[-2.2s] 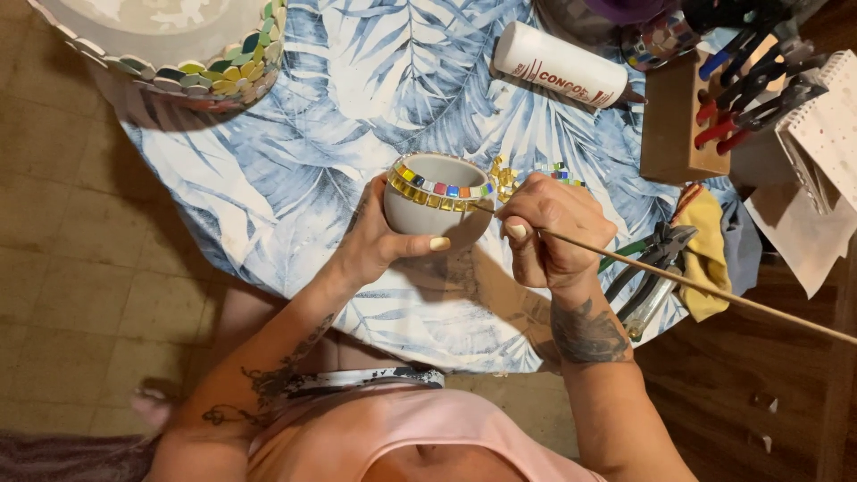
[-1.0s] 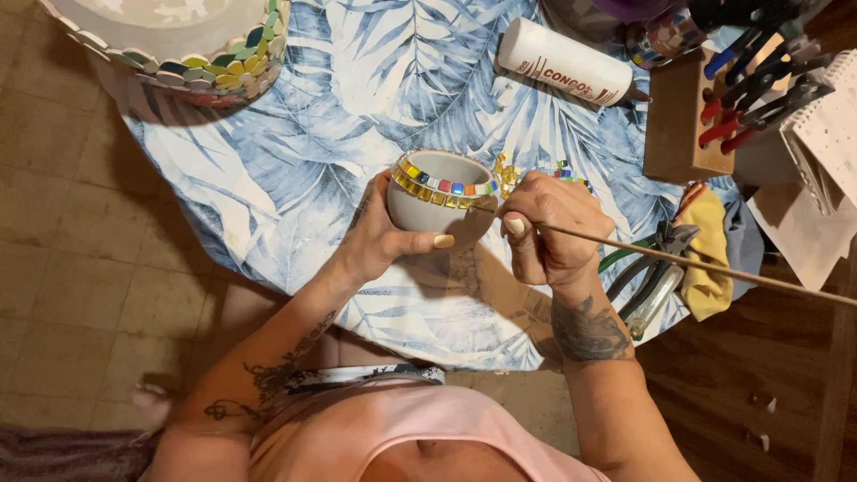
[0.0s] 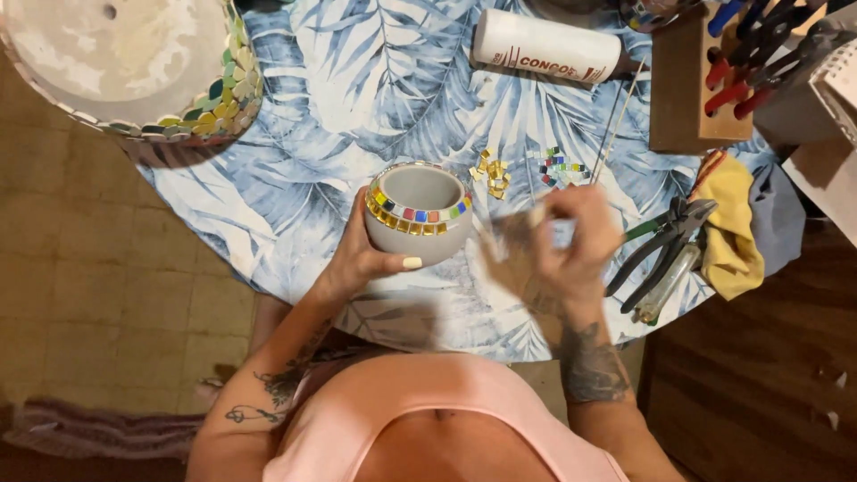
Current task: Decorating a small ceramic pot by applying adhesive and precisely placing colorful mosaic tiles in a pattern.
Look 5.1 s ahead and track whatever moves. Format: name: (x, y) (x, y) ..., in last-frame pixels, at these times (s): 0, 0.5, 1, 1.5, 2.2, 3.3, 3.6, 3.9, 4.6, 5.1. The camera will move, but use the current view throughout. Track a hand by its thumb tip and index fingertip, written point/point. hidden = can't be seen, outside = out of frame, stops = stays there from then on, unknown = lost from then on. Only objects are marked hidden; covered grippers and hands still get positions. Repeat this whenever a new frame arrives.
right hand: (542, 209)/(543, 201) (448, 227)/(457, 221) (447, 232)/(460, 226) (443, 233)/(458, 229) (452, 239)/(451, 237) (449, 237)/(453, 232) (450, 236)/(452, 233) (450, 236)/(454, 233) stops

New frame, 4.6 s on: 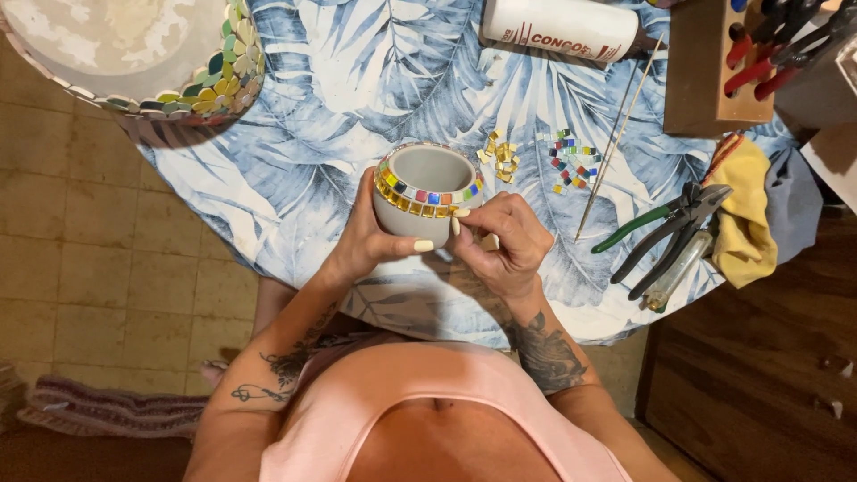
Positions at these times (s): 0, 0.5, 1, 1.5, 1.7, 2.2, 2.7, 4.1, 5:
left hand: (432, 253)/(406, 166) (430, 253)/(408, 165) (430, 252)/(407, 165) (432, 253)/(407, 166) (432, 254)/(407, 167) (431, 251)/(405, 166) (431, 254)/(408, 165) (421, 240)/(402, 161) (441, 254)/(379, 171)
right hand: (457, 219)/(464, 215) (457, 217)/(465, 209) (457, 219)/(464, 210) (462, 223)/(461, 221) (461, 222)/(461, 222) (461, 222)/(465, 214) (459, 223)/(461, 218) (438, 247)/(492, 154) (538, 194)/(540, 184)

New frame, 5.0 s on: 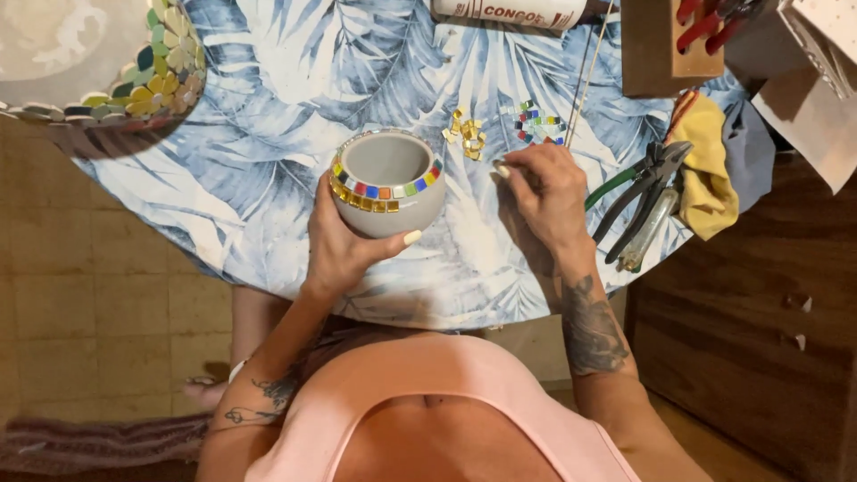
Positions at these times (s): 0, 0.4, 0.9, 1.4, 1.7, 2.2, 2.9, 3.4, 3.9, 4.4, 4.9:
small gold mosaic tile: hidden hidden (475, 157) (471, 179) (461, 184) (407, 204) (398, 205) stops
right hand: (507, 169)/(507, 159) (479, 150)/(481, 147) (485, 154)/(486, 144) (479, 185)/(478, 173) (461, 205)/(475, 187) (403, 210)/(411, 194) (403, 215)/(413, 209) (402, 204)/(408, 205) stops

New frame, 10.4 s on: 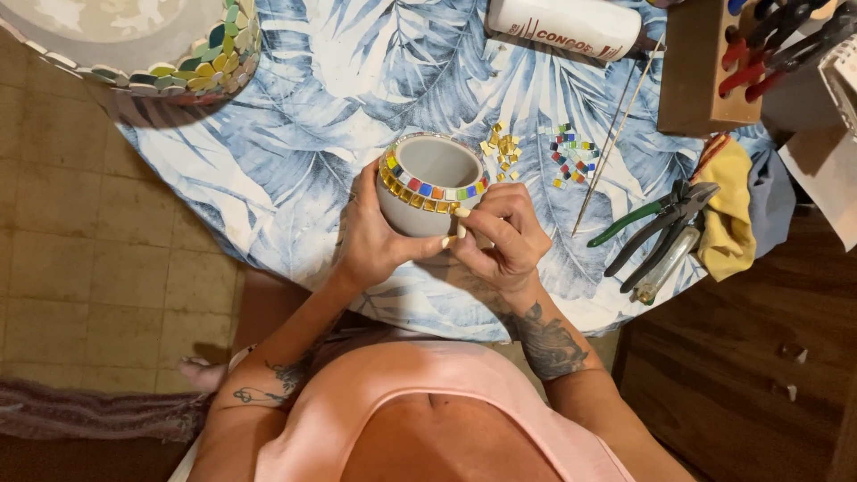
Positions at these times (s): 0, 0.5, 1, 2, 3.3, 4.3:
small gray ceramic pot with mosaic rim: (431, 186) (431, 186) (431, 186) (425, 188) (404, 189) (410, 189)
white glue bottle: (566, 25) (566, 25) (566, 25) (569, 27) (641, 268) (658, 272)
small gold mosaic tile: (453, 208) (452, 208) (453, 207) (437, 208) (421, 199) (425, 199)
left hand: (448, 250)/(385, 156) (447, 249)/(386, 155) (446, 247)/(386, 156) (434, 240)/(387, 158) (423, 238)/(374, 151) (427, 241)/(373, 151)
right hand: (460, 222)/(463, 219) (462, 219)/(463, 219) (462, 220)/(462, 218) (580, 90)/(609, 5) (516, 235)/(682, 242) (528, 240)/(685, 247)

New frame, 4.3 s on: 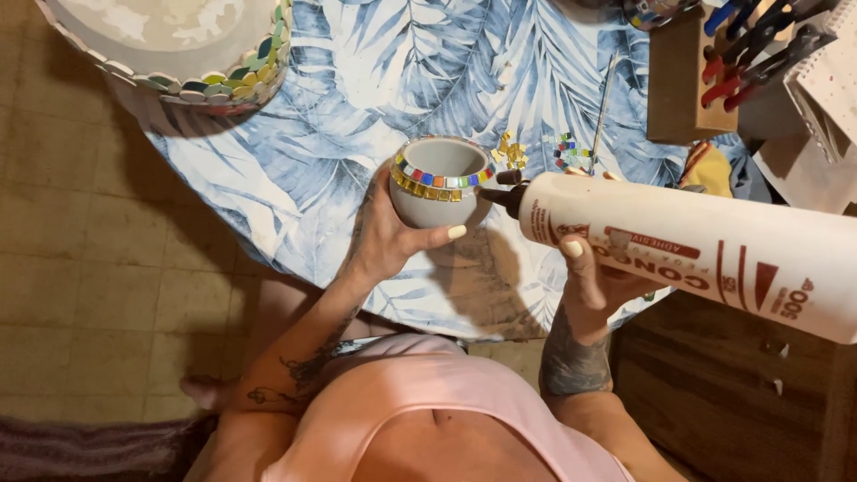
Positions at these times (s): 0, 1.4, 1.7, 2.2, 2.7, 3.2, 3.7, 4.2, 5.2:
small gray ceramic pot with mosaic rim: (441, 186) (457, 184) (460, 178) (453, 177) stops
white glue bottle: (683, 248) (529, 36) (544, 39) (564, 38) stops
small gold mosaic tile: hidden hidden hidden hidden (523, 181) (477, 192) stops
left hand: (461, 233)/(402, 153) (465, 231)/(433, 154) (470, 226)/(443, 144) (469, 238)/(435, 159) (460, 236)/(406, 149) (472, 229)/(414, 137) stops
right hand: (554, 230)/(703, 226) (563, 63)/(569, 47) (558, 71)/(571, 41) (528, 181)/(526, 172) (518, 190)/(528, 179) (477, 196)/(490, 186) (487, 200)/(489, 200) stops

